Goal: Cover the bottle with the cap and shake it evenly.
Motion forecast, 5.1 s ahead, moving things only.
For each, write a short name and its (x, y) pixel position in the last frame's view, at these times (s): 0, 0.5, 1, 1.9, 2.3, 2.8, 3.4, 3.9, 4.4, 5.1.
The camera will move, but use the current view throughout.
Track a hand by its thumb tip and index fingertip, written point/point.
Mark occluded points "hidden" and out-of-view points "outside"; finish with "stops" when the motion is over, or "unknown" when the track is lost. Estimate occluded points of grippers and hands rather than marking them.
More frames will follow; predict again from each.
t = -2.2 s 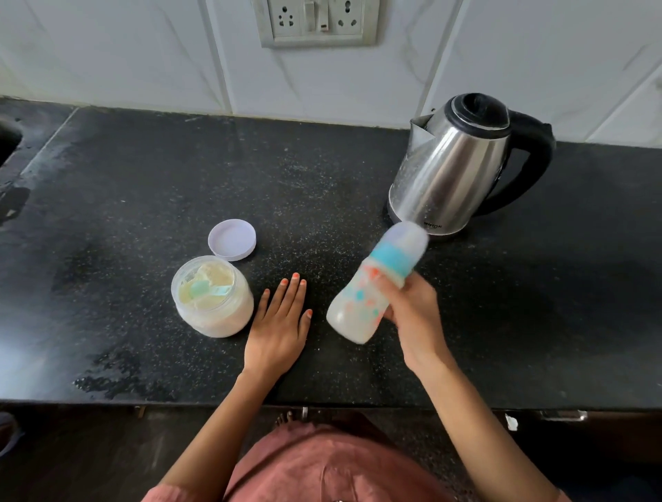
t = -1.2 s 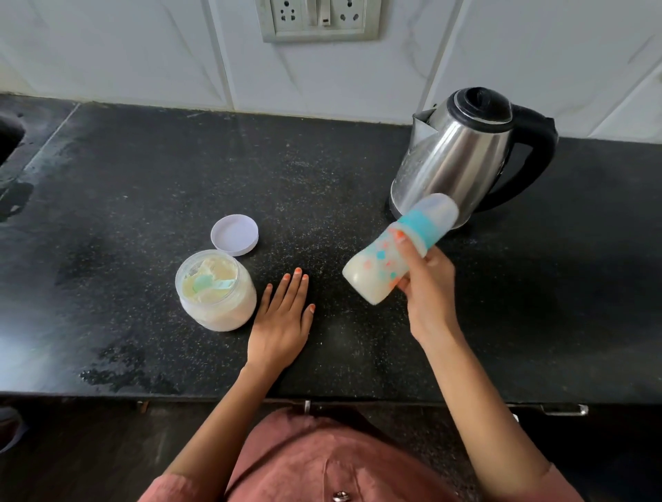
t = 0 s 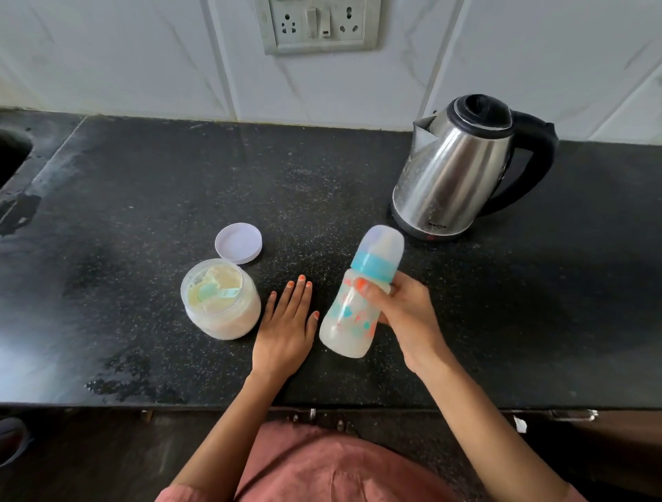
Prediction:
baby bottle with blue collar: (362, 293) (399, 271) (376, 285) (380, 284) (395, 270) (358, 303) (400, 268) (373, 281) (372, 286) (364, 296)
right hand: (354, 277)/(358, 269) (404, 250)/(397, 247) (373, 268)/(371, 262) (373, 271)/(375, 260) (389, 253)/(389, 245) (338, 301)/(350, 280) (399, 251)/(398, 246) (361, 270)/(368, 256) (364, 277)/(364, 264) (352, 290)/(357, 273)

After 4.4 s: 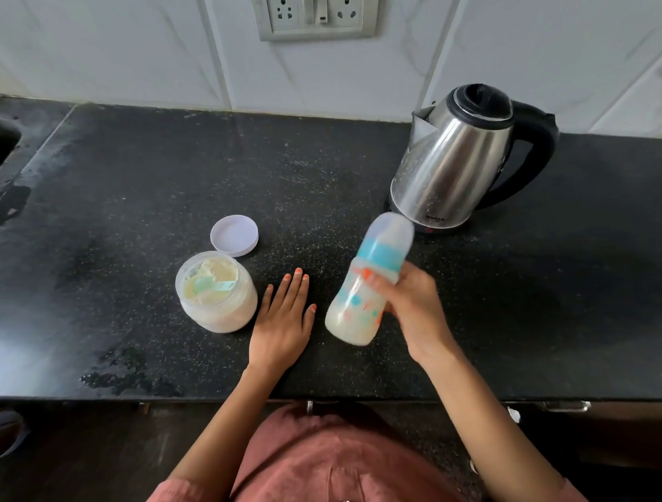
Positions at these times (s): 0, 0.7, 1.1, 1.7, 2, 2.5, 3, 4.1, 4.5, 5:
baby bottle with blue collar: (370, 279) (362, 290) (370, 281) (372, 275) (411, 248) (388, 277) (387, 274) (409, 256) (374, 277) (397, 256)
right hand: (362, 270)/(363, 257) (350, 283)/(355, 266) (363, 270)/(365, 258) (365, 263)/(370, 251) (406, 234)/(407, 226) (406, 247)/(378, 252) (404, 234)/(368, 242) (406, 242)/(406, 233) (365, 265)/(370, 254) (396, 243)/(396, 235)

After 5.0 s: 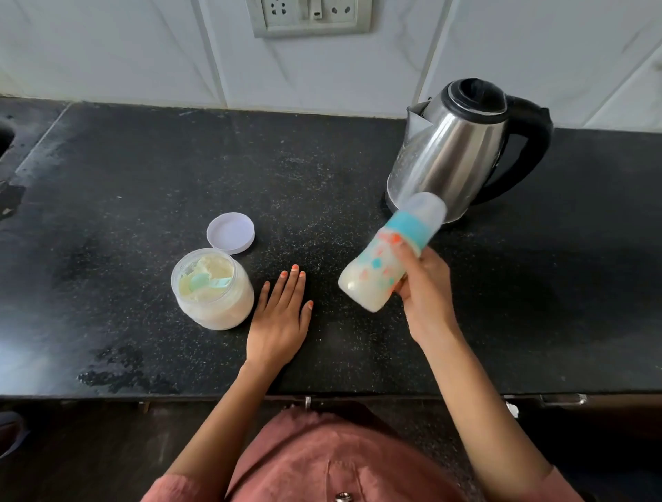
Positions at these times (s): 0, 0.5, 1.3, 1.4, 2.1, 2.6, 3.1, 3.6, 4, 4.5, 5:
baby bottle with blue collar: (392, 252) (378, 259) (364, 281) (397, 251) (398, 249) (360, 272) (378, 259) (380, 257) (368, 271) (383, 256) (400, 248)
right hand: (391, 238)/(391, 230) (366, 253)/(376, 236) (354, 272)/(362, 257) (396, 235)/(399, 228) (399, 231)/(398, 226) (353, 259)/(356, 249) (375, 243)/(376, 234) (377, 240)/(379, 233) (361, 259)/(367, 246) (382, 240)/(380, 231) (392, 235)/(398, 226)

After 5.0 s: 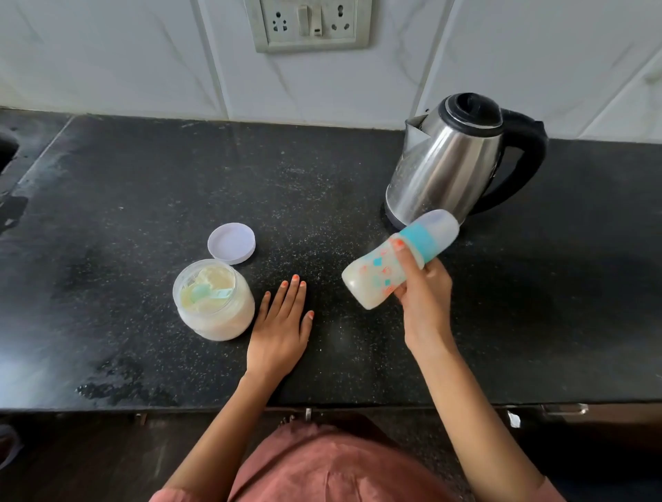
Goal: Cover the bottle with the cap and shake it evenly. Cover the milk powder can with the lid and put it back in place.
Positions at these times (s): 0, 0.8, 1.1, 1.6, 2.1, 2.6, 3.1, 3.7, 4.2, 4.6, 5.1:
baby bottle with blue collar: (399, 259) (349, 291) (349, 291) (347, 270) (335, 197) (331, 195) stops
round lavender jar lid: (231, 243) (231, 243) (231, 243) (231, 243) (231, 243) (231, 243) (231, 243) (231, 243) (229, 243) (235, 234) (222, 274)
left hand: (308, 311)/(299, 287) (309, 312)/(299, 288) (320, 308)/(311, 276) (339, 299)/(329, 258) (338, 220)/(328, 193) (334, 218)/(325, 190) (322, 231)/(304, 205) (273, 231)/(273, 206) (210, 298)/(198, 237) (223, 335)/(214, 264) (222, 329)/(215, 265)
right hand: (391, 246)/(397, 237) (326, 306)/(351, 269) (336, 321)/(353, 278) (337, 302)/(345, 268) (329, 225)/(336, 200) (325, 221)/(333, 200) (335, 226)/(343, 205) (263, 256)/(267, 229) (227, 265)/(242, 212) (233, 262)/(245, 209) (241, 295)/(199, 237)

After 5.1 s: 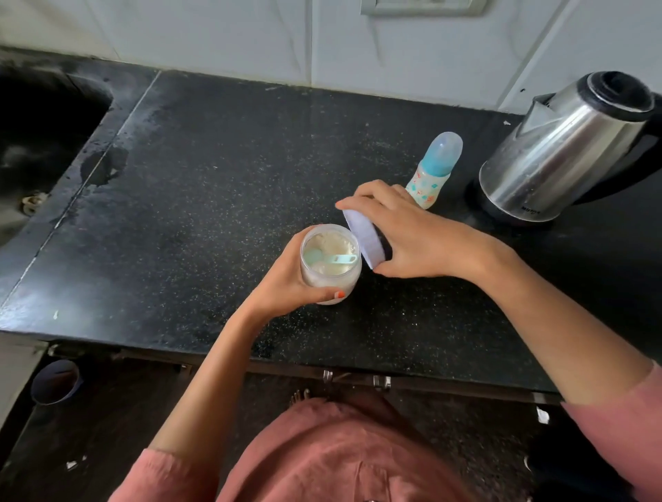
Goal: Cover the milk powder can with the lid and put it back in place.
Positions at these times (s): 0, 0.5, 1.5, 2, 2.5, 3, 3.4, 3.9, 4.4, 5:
clear milk powder jar: (331, 264) (325, 272) (327, 272) (329, 271) (327, 271) (328, 269) (331, 264) (339, 185) (340, 162) (339, 164)
round lavender jar lid: (364, 238) (323, 256) (322, 257) (326, 255) (323, 253) (329, 251) (332, 249) (341, 166) (342, 144) (342, 142)
left hand: (344, 292)/(328, 230) (344, 293)/(323, 227) (343, 291)/(326, 234) (345, 292)/(324, 229) (345, 291)/(328, 233) (343, 297)/(325, 229) (331, 300)/(315, 239) (338, 215)/(330, 169) (334, 195)/(329, 154) (320, 189)/(304, 151)
right hand: (371, 262)/(336, 200) (341, 279)/(287, 240) (333, 287)/(289, 250) (295, 272)/(305, 210) (323, 275)/(297, 231) (324, 294)/(321, 207) (318, 306)/(345, 244) (326, 222)/(354, 176) (329, 193)/(357, 153) (357, 191)/(362, 178)

